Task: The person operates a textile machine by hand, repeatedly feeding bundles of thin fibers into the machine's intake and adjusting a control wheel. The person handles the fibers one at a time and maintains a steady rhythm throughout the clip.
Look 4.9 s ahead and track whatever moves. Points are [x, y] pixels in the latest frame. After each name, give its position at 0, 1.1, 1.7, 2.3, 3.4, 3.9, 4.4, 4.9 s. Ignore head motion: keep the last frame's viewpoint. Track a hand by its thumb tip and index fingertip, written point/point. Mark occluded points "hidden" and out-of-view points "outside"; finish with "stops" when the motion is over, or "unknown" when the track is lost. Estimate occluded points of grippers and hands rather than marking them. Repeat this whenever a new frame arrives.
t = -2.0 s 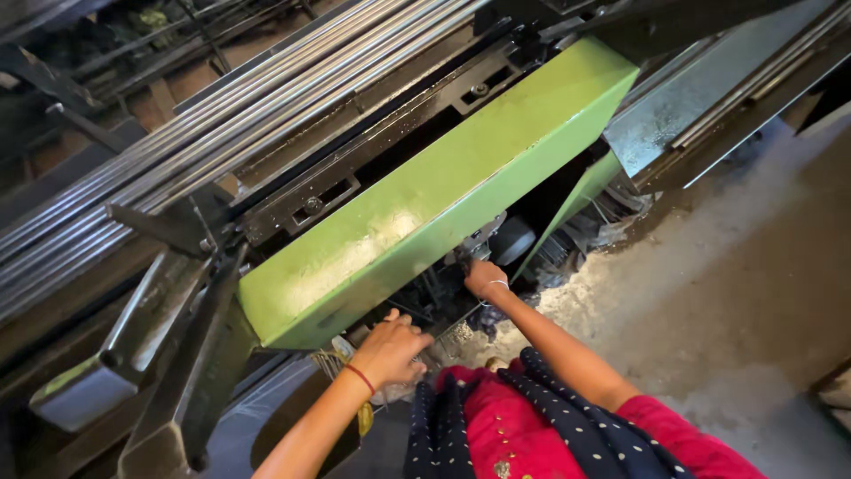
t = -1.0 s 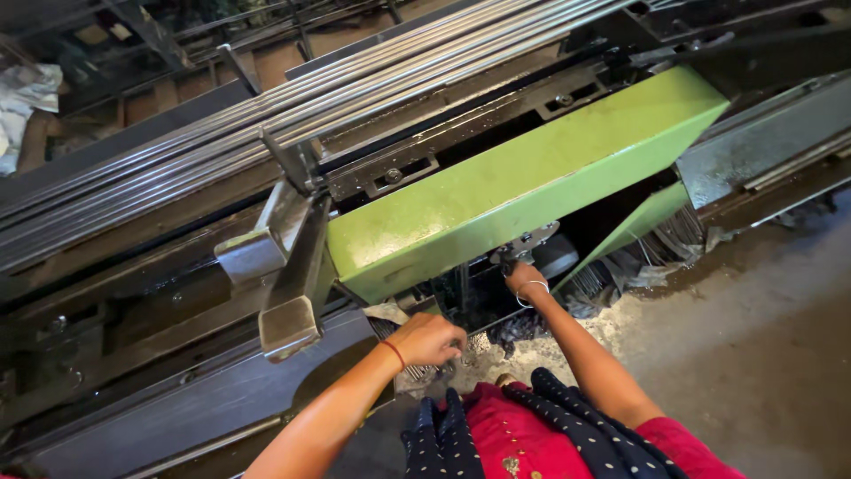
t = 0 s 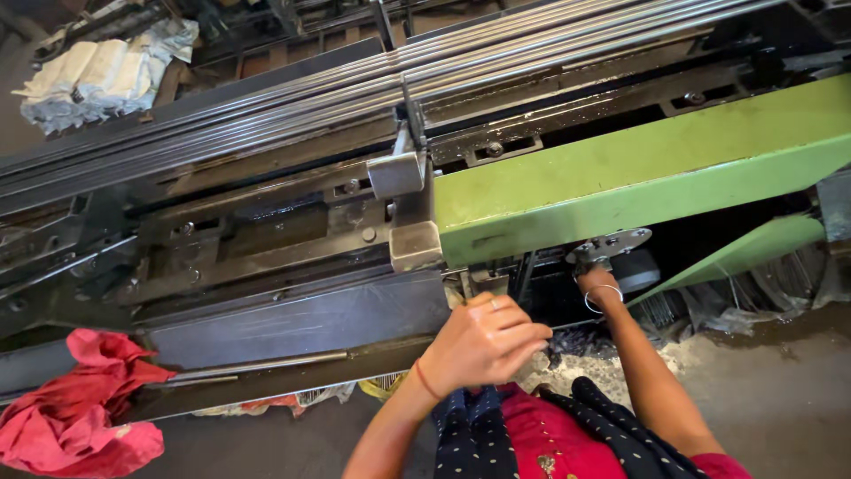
left hand: [540, 350]/[544, 340] [547, 320]/[556, 315] [558, 321]/[563, 317] [551, 338]/[557, 324] [461, 418]/[471, 390] [449, 385]/[462, 355] [478, 333]/[480, 321] [491, 315]/[490, 303]

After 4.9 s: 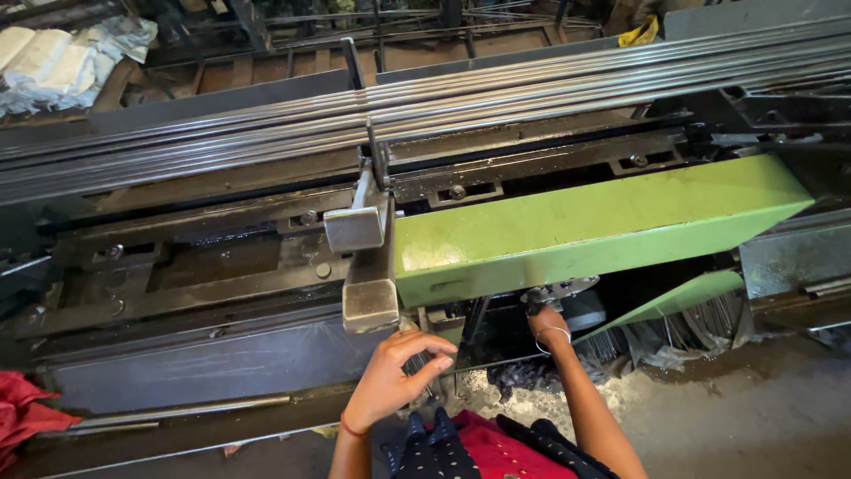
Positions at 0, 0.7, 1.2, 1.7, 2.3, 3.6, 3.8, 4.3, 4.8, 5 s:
metal control wheel with handle: [552, 294] [552, 293] [555, 293] [547, 313] [543, 311] [552, 300] [551, 298] [551, 296] [551, 298] [549, 307]
left hand: [448, 363]/[447, 351] [447, 380]/[450, 349] [265, 448]/[299, 376] [294, 384]/[262, 387] [323, 366]/[312, 365] [384, 373]/[387, 366] [434, 372]/[443, 364] [479, 362]/[491, 354] [492, 347]/[510, 338] [491, 349]/[517, 334]

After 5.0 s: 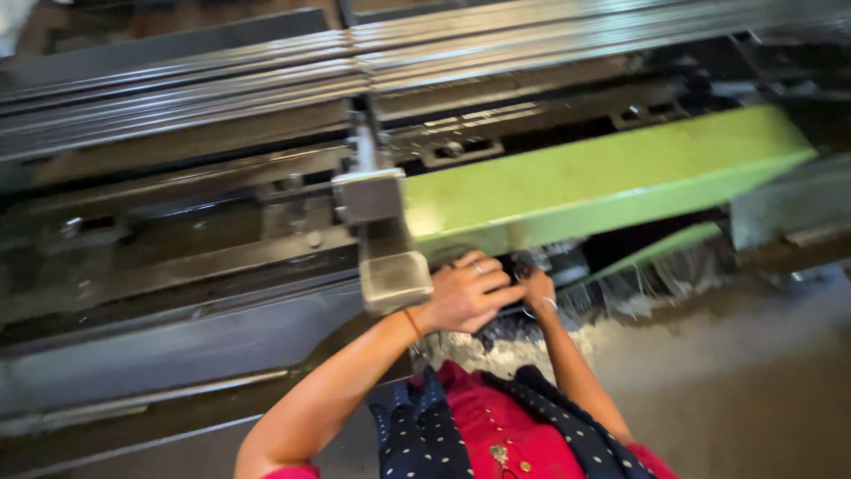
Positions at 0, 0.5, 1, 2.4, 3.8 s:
right hand: [518, 268]/[524, 268] [519, 273]/[523, 266] [537, 268]/[534, 263] [528, 258]/[531, 258] [533, 255]/[536, 252]

